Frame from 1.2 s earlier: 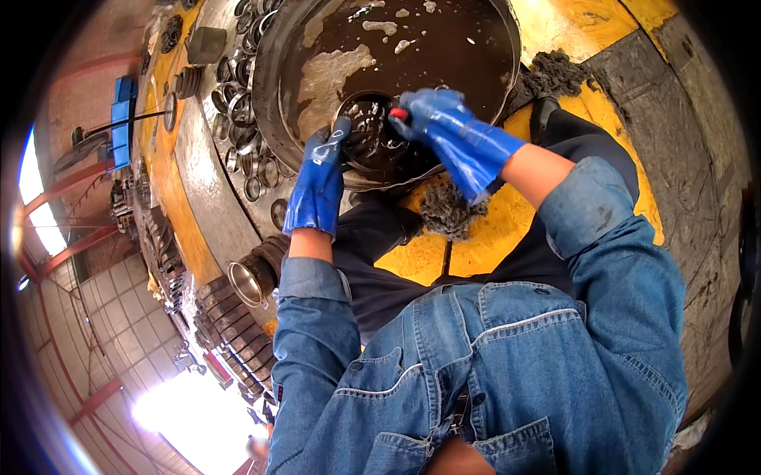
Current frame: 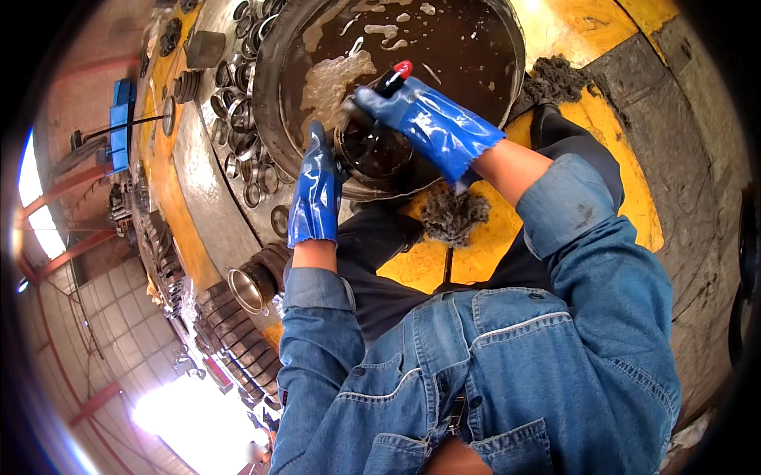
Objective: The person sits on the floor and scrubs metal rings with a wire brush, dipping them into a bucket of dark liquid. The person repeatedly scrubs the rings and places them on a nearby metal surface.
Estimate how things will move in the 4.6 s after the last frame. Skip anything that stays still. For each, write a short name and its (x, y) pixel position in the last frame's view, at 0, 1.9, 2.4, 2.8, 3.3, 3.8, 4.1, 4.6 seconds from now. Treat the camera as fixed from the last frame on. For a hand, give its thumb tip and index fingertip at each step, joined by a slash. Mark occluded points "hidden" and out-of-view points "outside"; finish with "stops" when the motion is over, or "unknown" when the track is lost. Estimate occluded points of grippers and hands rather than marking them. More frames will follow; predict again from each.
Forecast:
brush with red-tipped black handle: (376, 95) (400, 85) (393, 84) (364, 101) (418, 88) (408, 65) (355, 115) (355, 117)
left hand: (348, 132)/(346, 130) (364, 152)/(352, 156) (365, 150)/(355, 149) (367, 151)/(353, 151) (378, 113)/(370, 114) (357, 133)/(346, 130) (361, 151)/(355, 140) (364, 153)/(353, 146)
right hand: (358, 96)/(372, 105) (370, 85)/(383, 91) (374, 87)/(387, 93) (352, 97)/(361, 108) (405, 86)/(412, 98) (384, 67)/(391, 78) (335, 119)/(347, 119) (339, 114)/(354, 119)

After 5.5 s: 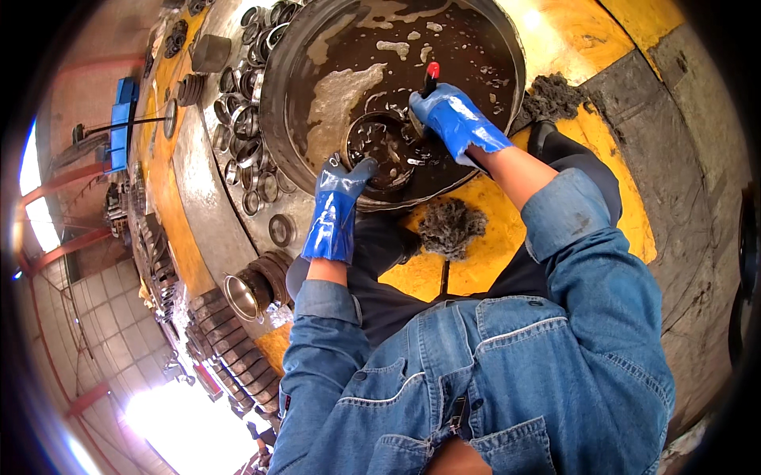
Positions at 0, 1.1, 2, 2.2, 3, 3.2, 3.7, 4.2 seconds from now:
brush with red-tipped black handle: (424, 100) (398, 131) (400, 155) (394, 135) (477, 117) (491, 109) (493, 106) (475, 128)
wide steel ring: (380, 151) (379, 149) (379, 148) (380, 146) (389, 156) (409, 150) (404, 169) (407, 161)
left hand: (372, 162)/(358, 156) (374, 161)/(361, 156) (367, 158)/(356, 156) (368, 157)/(350, 153) (372, 171)/(381, 157) (397, 153)/(403, 140) (387, 162)/(397, 145) (391, 162)/(405, 154)
right hand: (408, 95)/(422, 106) (394, 143)/(407, 138) (400, 152)/(402, 139) (388, 129)/(386, 116) (456, 123)/(469, 115) (473, 111)/(478, 108) (482, 109)/(488, 101) (461, 127)/(474, 122)

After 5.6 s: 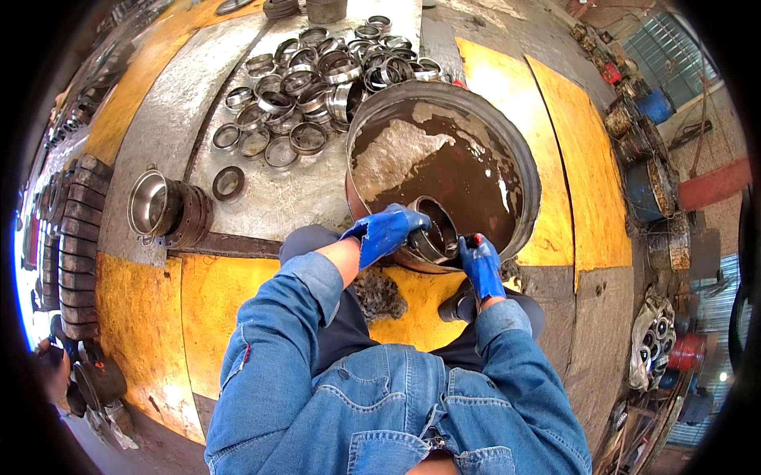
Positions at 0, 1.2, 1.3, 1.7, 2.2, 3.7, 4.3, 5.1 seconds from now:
brush with red-tipped black handle: (471, 245) (475, 241) (475, 240) (474, 241) (474, 240) (457, 240) (477, 212) (522, 205)
left hand: (416, 229)/(430, 228) (420, 228)/(431, 229) (424, 227)/(430, 229) (419, 230)/(433, 229) (417, 230)/(432, 228) (431, 141)/(430, 140) (424, 209)/(419, 212) (444, 200)/(434, 172)
right hand: (461, 237)/(468, 242) (463, 235)/(469, 238) (464, 236)/(470, 240) (463, 236)/(470, 240) (462, 236)/(468, 238) (454, 236)/(462, 238) (472, 207)/(472, 208) (515, 205)/(507, 210)

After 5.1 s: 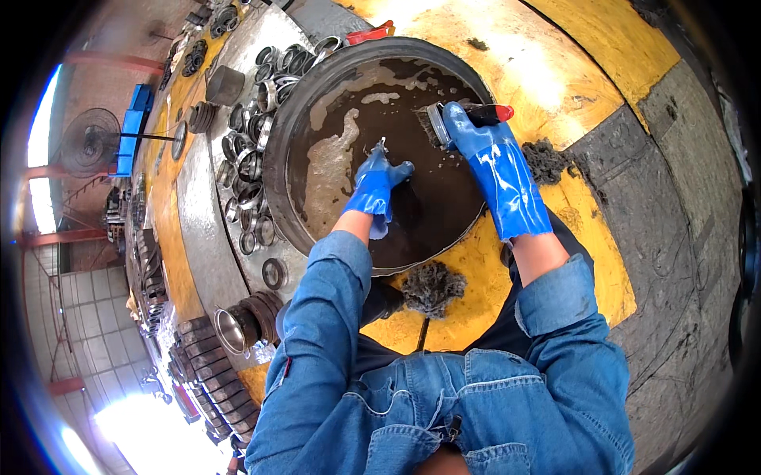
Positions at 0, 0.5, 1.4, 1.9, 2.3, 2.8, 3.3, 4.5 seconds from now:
brush with red-tipped black handle: (464, 119) (461, 124) (462, 131) (444, 134) (451, 137) (446, 138) (468, 127) (405, 165)
left hand: (411, 168)/(386, 146) (440, 194)/(429, 178) (349, 123)/(351, 106) (354, 126)/(358, 119) (380, 98)/(384, 82) (401, 104)/(409, 94) (422, 128)/(418, 124) (345, 224)/(344, 207)
right hand: (450, 130)/(455, 138) (456, 128)/(460, 136) (445, 126)/(446, 134) (435, 124)/(436, 132) (436, 125)/(436, 132) (437, 126)/(435, 132) (441, 117)/(446, 122) (391, 169)/(401, 172)

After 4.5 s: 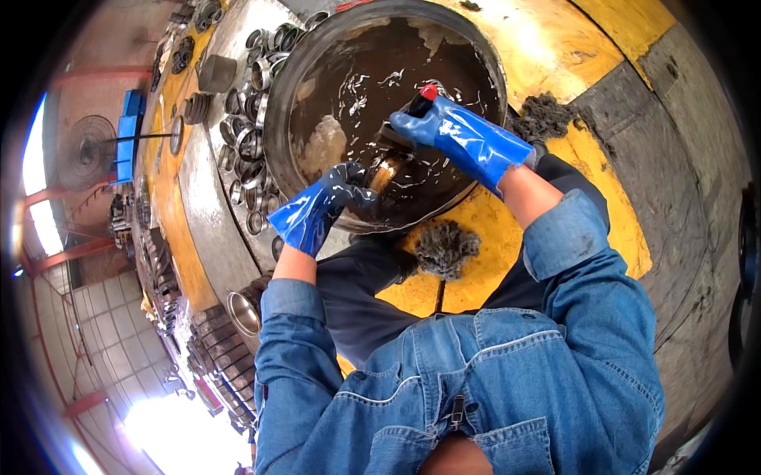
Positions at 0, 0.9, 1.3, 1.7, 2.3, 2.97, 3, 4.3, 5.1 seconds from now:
brush with red-tipped black handle: (408, 118) (417, 122) (413, 129) (387, 163) (405, 132) (421, 121) (407, 126) (393, 191) (417, 123)
left hand: (352, 184)/(349, 168) (383, 193)/(368, 175) (384, 191)/(369, 174) (382, 195)/(372, 176) (382, 197)/(369, 182) (387, 190)/(369, 175) (387, 190)/(369, 176) (382, 187)/(370, 174) (389, 195)/(368, 178)
right hand: (394, 121)/(405, 126) (403, 128)/(420, 125) (395, 136)/(410, 136) (374, 169)/(380, 162) (388, 142)/(403, 144) (410, 124)/(422, 125) (398, 131)/(410, 132) (381, 186)/(379, 184) (402, 129)/(417, 129)

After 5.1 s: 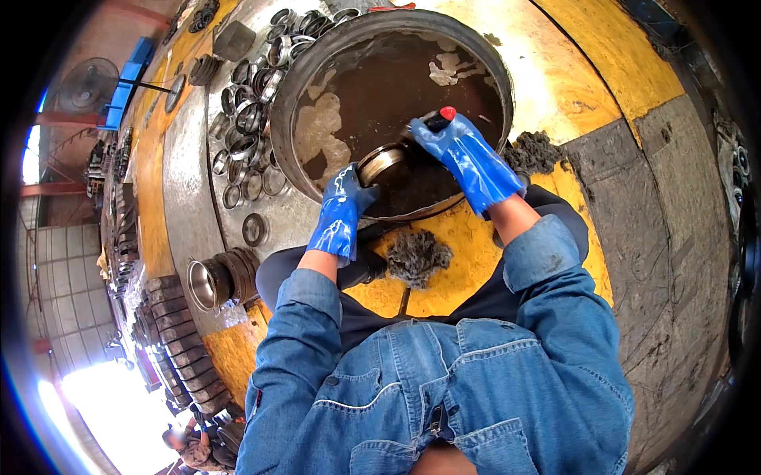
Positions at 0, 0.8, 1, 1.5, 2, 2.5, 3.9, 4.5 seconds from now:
brush with red-tipped black handle: (426, 127) (397, 158) (436, 132) (432, 123) (426, 137) (405, 145) (372, 177) (371, 194)
brass-tinted metal ring: (383, 165) (375, 178) (382, 165) (384, 164) (382, 165) (376, 169) (367, 186) (376, 168)
left hand: (380, 190)/(363, 170) (369, 193)/(355, 176) (375, 192)/(356, 170) (378, 174)/(368, 156) (375, 187)/(358, 172) (377, 189)/(357, 170) (377, 185)/(362, 169) (371, 179)/(357, 165)
right hand: (412, 129)/(424, 134) (375, 157)/(385, 156) (418, 130)/(426, 141) (421, 124)/(431, 130) (411, 136)/(421, 141) (393, 146)/(404, 146) (367, 170)/(376, 162) (368, 184)/(370, 178)

